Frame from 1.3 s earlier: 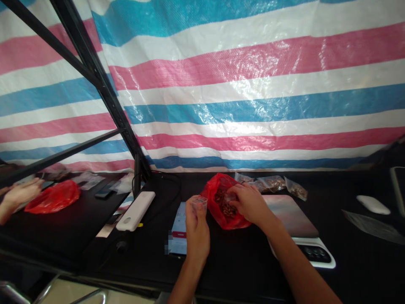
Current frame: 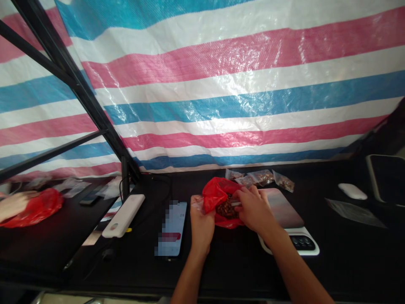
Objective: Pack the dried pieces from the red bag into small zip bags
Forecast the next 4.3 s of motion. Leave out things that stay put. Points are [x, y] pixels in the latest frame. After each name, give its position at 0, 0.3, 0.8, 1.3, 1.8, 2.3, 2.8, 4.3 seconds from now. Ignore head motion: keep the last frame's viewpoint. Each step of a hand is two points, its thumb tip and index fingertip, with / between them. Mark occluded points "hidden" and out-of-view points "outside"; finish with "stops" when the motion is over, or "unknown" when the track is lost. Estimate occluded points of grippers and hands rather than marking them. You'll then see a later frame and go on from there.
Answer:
small clear zip bag: [197, 203] [195, 204] [201, 212] [199, 212] [197, 212] [204, 216] [213, 214] [206, 213]
small clear scoop cup: [235, 202] [233, 208] [232, 211] [229, 213] [227, 205] [218, 211] [220, 206] [227, 210]
left hand: [217, 204]/[211, 198] [218, 208]/[213, 199] [217, 215]/[208, 206] unknown
right hand: [240, 207]/[234, 200] [238, 210]/[227, 203] [240, 216]/[225, 209] [232, 215]/[222, 210] [229, 208]/[222, 199] [218, 218]/[210, 208] [216, 211]/[209, 199] [236, 214]/[222, 209]

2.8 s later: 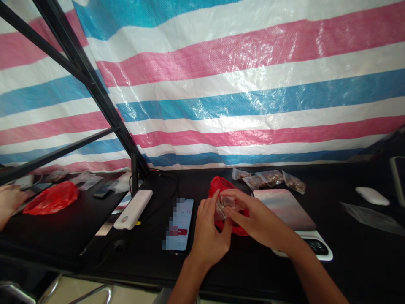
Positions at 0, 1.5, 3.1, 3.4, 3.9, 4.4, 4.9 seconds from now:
small clear zip bag: [220, 212] [212, 211] [214, 224] [220, 221] [203, 214] [206, 212] [201, 212]
small clear scoop cup: [228, 203] [234, 209] [236, 205] [236, 203] [237, 204] [234, 206] [232, 209]
left hand: [225, 215]/[221, 192] [220, 206]/[212, 203] [232, 222]/[213, 216] [235, 223]/[220, 215] [212, 214]/[204, 206] [222, 218]/[208, 206] [216, 215]/[203, 206]
right hand: [224, 208]/[216, 197] [243, 213]/[229, 207] [239, 207]/[238, 204] [246, 204]/[232, 198] [246, 209]/[233, 200] [240, 209]/[228, 201] [242, 212]/[228, 205]

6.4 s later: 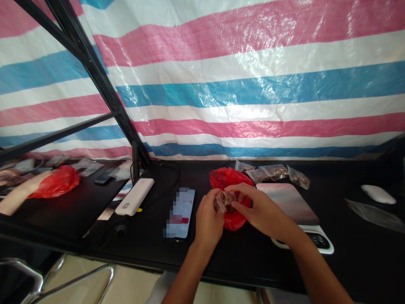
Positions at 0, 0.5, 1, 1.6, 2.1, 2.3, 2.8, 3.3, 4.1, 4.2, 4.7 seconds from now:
small clear zip bag: [219, 203] [221, 203] [222, 203] [232, 198] [216, 193] [195, 199] [213, 216] [207, 211] [203, 206] stops
small clear scoop cup: [229, 198] [229, 198] [231, 197] [238, 192] [240, 182] [236, 197] [235, 198] [240, 202] [235, 200] stops
left hand: [223, 203]/[223, 192] [223, 203]/[225, 191] [222, 201]/[228, 190] [241, 200]/[234, 181] [223, 192]/[215, 180] [203, 192]/[195, 183] [225, 213]/[211, 209] [218, 214]/[205, 203] [219, 208]/[203, 199] stops
right hand: [234, 202]/[223, 192] [235, 200]/[223, 193] [237, 201]/[226, 190] [247, 190]/[229, 183] [245, 186]/[233, 177] [244, 196]/[229, 190] [239, 200]/[231, 195] [247, 205]/[239, 201] [245, 206]/[232, 197] [243, 206]/[230, 197] [238, 206]/[227, 197]

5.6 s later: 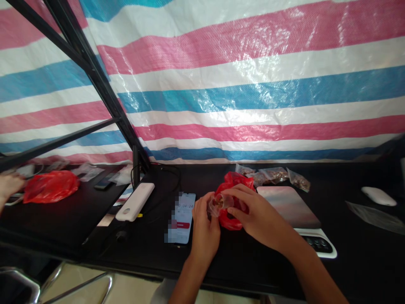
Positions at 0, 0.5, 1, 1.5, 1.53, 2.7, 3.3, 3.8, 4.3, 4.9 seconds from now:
small clear zip bag: [213, 209] [217, 210] [216, 210] [219, 222] [221, 223] [210, 209] [213, 211] [212, 210] [207, 211] [208, 207]
small clear scoop cup: [225, 201] [223, 203] [222, 201] [242, 203] [242, 206] [235, 200] [221, 205] [233, 187] [231, 193] [232, 192]
left hand: [214, 208]/[212, 194] [224, 209]/[221, 197] [225, 206]/[220, 197] [232, 215]/[216, 215] [235, 217]/[218, 216] [225, 206]/[212, 199] [229, 207]/[223, 203] [224, 205]/[219, 205] [218, 209]/[213, 210] [221, 204]/[216, 207]
right hand: [232, 206]/[220, 198] [231, 206]/[215, 196] [231, 198]/[218, 191] [254, 209]/[239, 202] [254, 210]/[239, 203] [240, 203]/[233, 198] [229, 207]/[215, 198] [240, 193]/[231, 184] [239, 197]/[228, 189] [238, 194]/[233, 186]

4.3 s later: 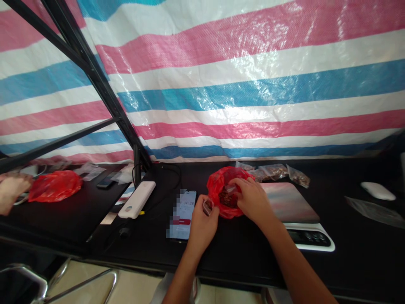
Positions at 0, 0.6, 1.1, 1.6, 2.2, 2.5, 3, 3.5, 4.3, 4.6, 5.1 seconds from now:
small clear zip bag: [208, 207] [208, 203] [212, 204] [211, 205] [197, 205] [208, 201] [226, 199] [223, 199] [220, 202] [222, 201] [225, 202]
small clear scoop cup: [231, 190] [232, 189] [223, 195] [220, 195] hidden hidden hidden hidden hidden hidden hidden
left hand: [217, 206]/[213, 206] [221, 200]/[215, 203] [226, 200]/[218, 202] [224, 201]/[218, 200] [208, 199]/[195, 195] [215, 202]/[201, 189] [231, 206]/[222, 192] [222, 200]/[225, 195] [215, 195]/[219, 198] [215, 195]/[216, 195] [217, 196]/[219, 195]
right hand: [238, 193]/[228, 186] [238, 191]/[232, 183] [230, 198]/[220, 191] [229, 198]/[218, 190] [213, 211]/[206, 203] [224, 199]/[218, 205] [234, 191]/[235, 183] [229, 192]/[229, 195] [226, 193]/[226, 196] [227, 192]/[228, 194] [230, 193]/[230, 193]

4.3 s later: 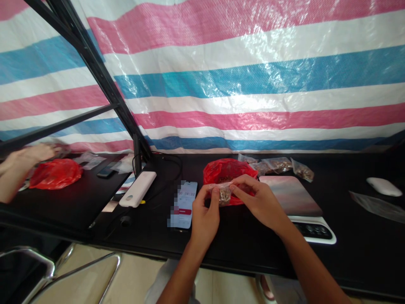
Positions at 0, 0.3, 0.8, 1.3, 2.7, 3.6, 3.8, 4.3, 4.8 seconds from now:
small clear zip bag: [223, 193] [224, 193] [228, 194] [232, 197] [294, 199] [294, 199] [288, 194] [279, 191] [231, 195]
left hand: [217, 187]/[221, 190] [217, 187]/[218, 187] [219, 187]/[221, 186] [225, 189]/[227, 188] [242, 210]/[247, 197] [235, 211]/[249, 215] [234, 211]/[248, 215] [234, 208]/[247, 212] [228, 189]/[231, 186]
right hand: [228, 185]/[229, 188] [230, 184]/[230, 186] [233, 185]/[232, 185] [238, 187]/[239, 190] [342, 173]/[325, 171] [296, 175]/[294, 175] [284, 182]/[284, 176] [278, 179]/[276, 172] [234, 185]/[236, 175]

